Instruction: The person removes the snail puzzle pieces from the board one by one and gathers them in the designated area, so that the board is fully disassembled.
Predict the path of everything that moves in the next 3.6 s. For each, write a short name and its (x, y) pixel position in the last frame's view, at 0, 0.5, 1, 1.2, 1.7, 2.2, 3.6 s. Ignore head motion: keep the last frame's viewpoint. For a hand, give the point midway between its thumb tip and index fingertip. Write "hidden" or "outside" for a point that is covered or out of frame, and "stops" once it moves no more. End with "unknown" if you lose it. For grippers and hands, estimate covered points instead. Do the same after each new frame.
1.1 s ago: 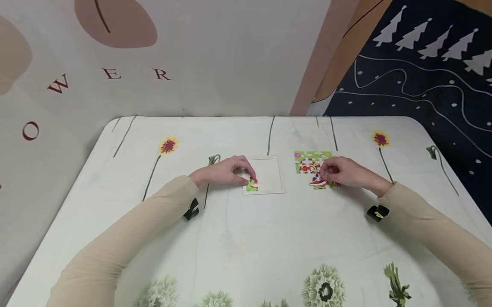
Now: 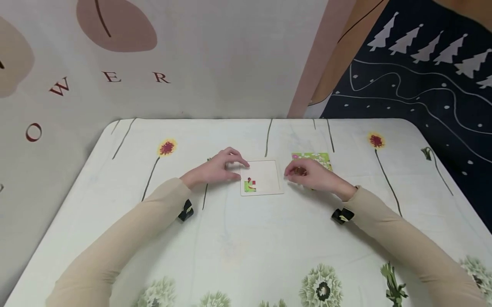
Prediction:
right hand: (281, 178) (260, 183) (248, 183) (247, 184) (247, 181) (252, 177) unknown

